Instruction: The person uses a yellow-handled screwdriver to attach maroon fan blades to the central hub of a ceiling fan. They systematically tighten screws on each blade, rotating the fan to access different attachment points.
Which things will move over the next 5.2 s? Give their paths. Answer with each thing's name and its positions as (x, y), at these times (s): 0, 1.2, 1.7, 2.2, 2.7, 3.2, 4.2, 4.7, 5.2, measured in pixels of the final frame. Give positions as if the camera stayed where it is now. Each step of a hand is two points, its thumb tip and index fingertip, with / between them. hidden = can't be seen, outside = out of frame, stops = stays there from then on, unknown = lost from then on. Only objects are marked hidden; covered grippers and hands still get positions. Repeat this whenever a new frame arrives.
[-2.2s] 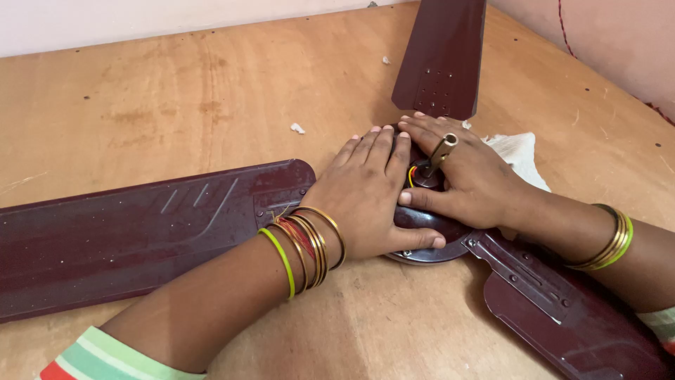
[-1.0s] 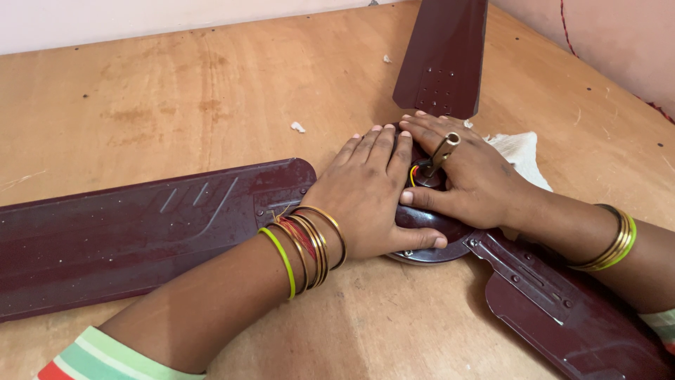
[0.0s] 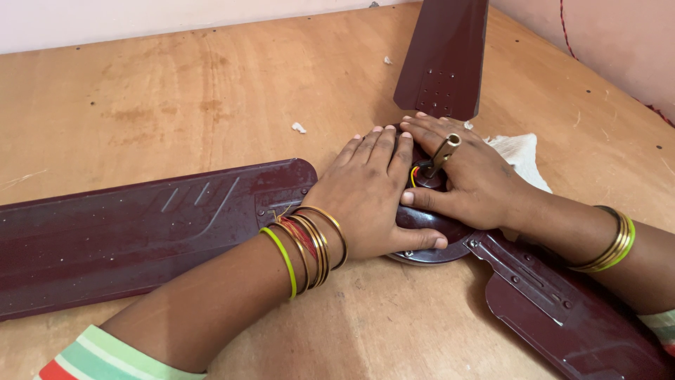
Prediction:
yellow-handled screwdriver: hidden (276, 293) (304, 286) (335, 279) (451, 190) (475, 187) (447, 209) stops
left hand: (446, 243)/(399, 129) (419, 219)/(412, 144) (419, 218)/(410, 141) (402, 205)/(407, 136) (400, 272)/(399, 141) (413, 264)/(398, 143) (408, 257)/(401, 141) stops
right hand: (407, 196)/(407, 125) (423, 287)/(429, 262) (307, 315)/(265, 309) (378, 312)/(368, 288) (482, 164)/(468, 162) (505, 177)/(488, 156) (458, 212)/(460, 186) (443, 225)/(452, 194) (444, 222)/(453, 191)

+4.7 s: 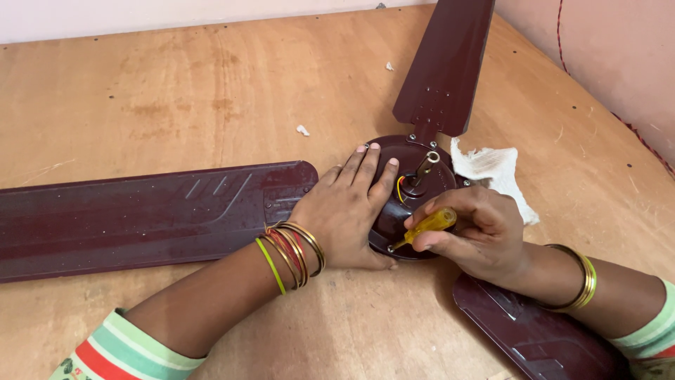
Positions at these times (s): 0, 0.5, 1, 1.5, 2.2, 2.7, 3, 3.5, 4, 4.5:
yellow-handled screwdriver: (424, 227) (425, 225) (425, 225) (422, 227) (422, 223) (415, 211) (424, 221) stops
right hand: (422, 240)/(432, 212) (423, 237)/(433, 209) (419, 237)/(438, 211) (416, 241)/(433, 214) (443, 222)/(414, 210) (430, 211)/(435, 168) (421, 234)/(446, 189) (436, 230)/(433, 201) (440, 225)/(432, 196) (444, 216)/(431, 189)

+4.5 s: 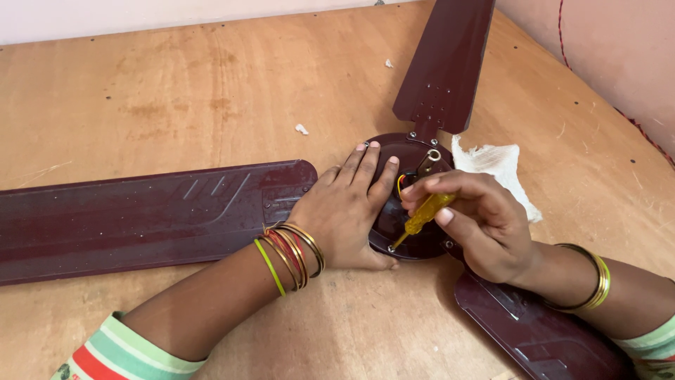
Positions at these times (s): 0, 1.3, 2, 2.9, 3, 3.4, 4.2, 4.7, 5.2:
yellow-handled screwdriver: (422, 216) (422, 213) (478, 191) (461, 196) (461, 196) (457, 198) (453, 200) (452, 199) (445, 200)
left hand: (392, 266)/(388, 155) (393, 266)/(389, 156) (380, 246)/(380, 226) (391, 240)/(394, 239) (388, 238)/(395, 239) (378, 251)/(390, 251) (394, 251)/(390, 247) (388, 249)/(361, 247) (343, 265)/(344, 269)
right hand: (443, 215)/(430, 188) (440, 214)/(432, 181) (491, 186)/(520, 155) (469, 189)/(485, 163) (469, 190)/(484, 163) (466, 190)/(479, 164) (458, 195)/(468, 165) (459, 195)/(470, 164) (452, 193)/(462, 164)

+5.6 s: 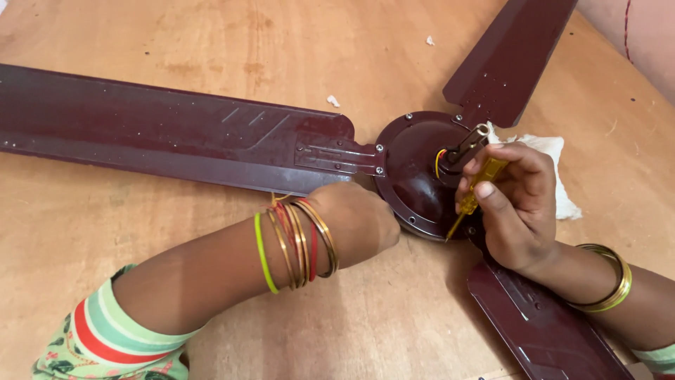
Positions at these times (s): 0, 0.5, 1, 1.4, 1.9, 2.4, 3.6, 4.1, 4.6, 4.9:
maroon ceiling fan: (435, 174) (437, 181) (438, 179) (437, 183) (440, 187) (441, 191) (445, 184) stops
yellow-handled screwdriver: (474, 193) (475, 192) (469, 161) (427, 144) (442, 165) (429, 160) (434, 163) (428, 161) (431, 153) (429, 161)
left hand: (344, 244)/(354, 242) (382, 169)/(362, 130) (375, 156)/(350, 145) (361, 157)/(357, 151) (383, 170)/(367, 170) (385, 183)/(366, 180) (393, 233)/(377, 161) (391, 229)/(374, 163) stops
right hand: (483, 188)/(496, 158) (482, 186)/(491, 141) (470, 164)/(488, 114) (430, 148)/(441, 106) (447, 169)/(452, 128) (434, 164)/(434, 126) (427, 176)/(442, 134) (422, 168)/(443, 131) (432, 149)/(425, 124) (413, 168)/(425, 139)

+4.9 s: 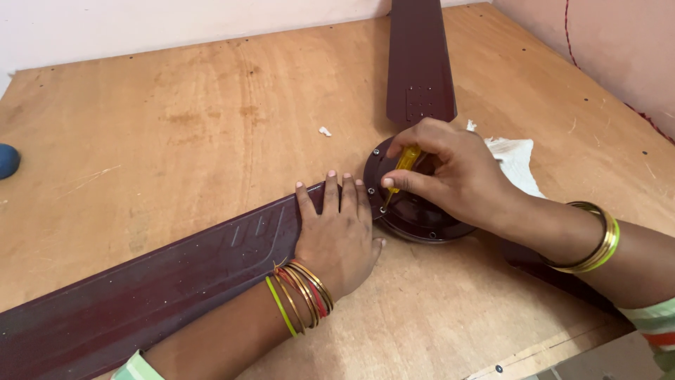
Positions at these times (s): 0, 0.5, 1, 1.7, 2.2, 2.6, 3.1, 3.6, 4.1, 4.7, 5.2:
left hand: (378, 239)/(358, 178) (380, 239)/(359, 179) (387, 231)/(364, 181) (371, 209)/(379, 191) (370, 211)/(376, 191) (370, 213)/(375, 193) (372, 211)/(375, 196) stops
right hand: (388, 182)/(394, 155) (398, 173)/(382, 136) (402, 165)/(387, 134) (393, 179)/(389, 151) (393, 179)/(387, 148) (407, 169)/(389, 141) (404, 164)/(391, 136) (404, 156)/(389, 127) stops

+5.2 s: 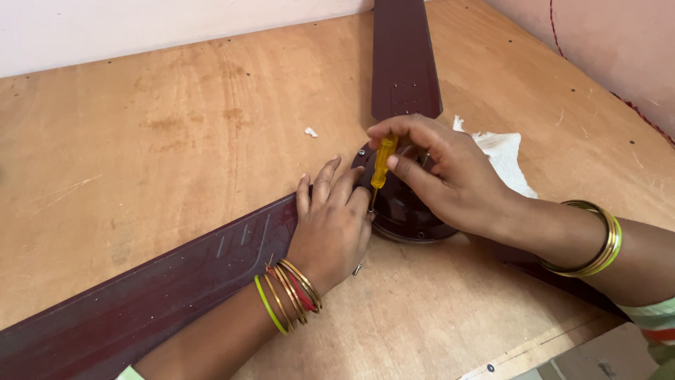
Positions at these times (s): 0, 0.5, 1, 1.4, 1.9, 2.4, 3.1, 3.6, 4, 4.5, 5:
yellow-handled screwdriver: (382, 169) (382, 171) (384, 166) (400, 153) (422, 162) (419, 175) (419, 180) (416, 182) (417, 182) (414, 186) (413, 187)
small silver screw: (371, 214) (371, 213) hidden hidden hidden hidden hidden hidden hidden hidden (369, 304)
left hand: (364, 217)/(362, 197) (367, 215)/(361, 196) (371, 215)/(357, 194) (370, 203)/(358, 207) (364, 267)/(366, 269) (355, 260)/(359, 263) (351, 267)/(344, 263) (372, 272)/(356, 271) (374, 283)/(360, 281) (374, 287)/(363, 287) (374, 303)/(362, 293)
right hand: (390, 161)/(375, 132) (390, 167)/(377, 125) (396, 166)/(371, 132) (410, 150)/(394, 115) (433, 154)/(423, 128) (428, 170)/(418, 145) (427, 176)/(417, 152) (425, 178)/(414, 152) (427, 180)/(414, 154) (423, 182)/(410, 158) (422, 183)/(409, 158)

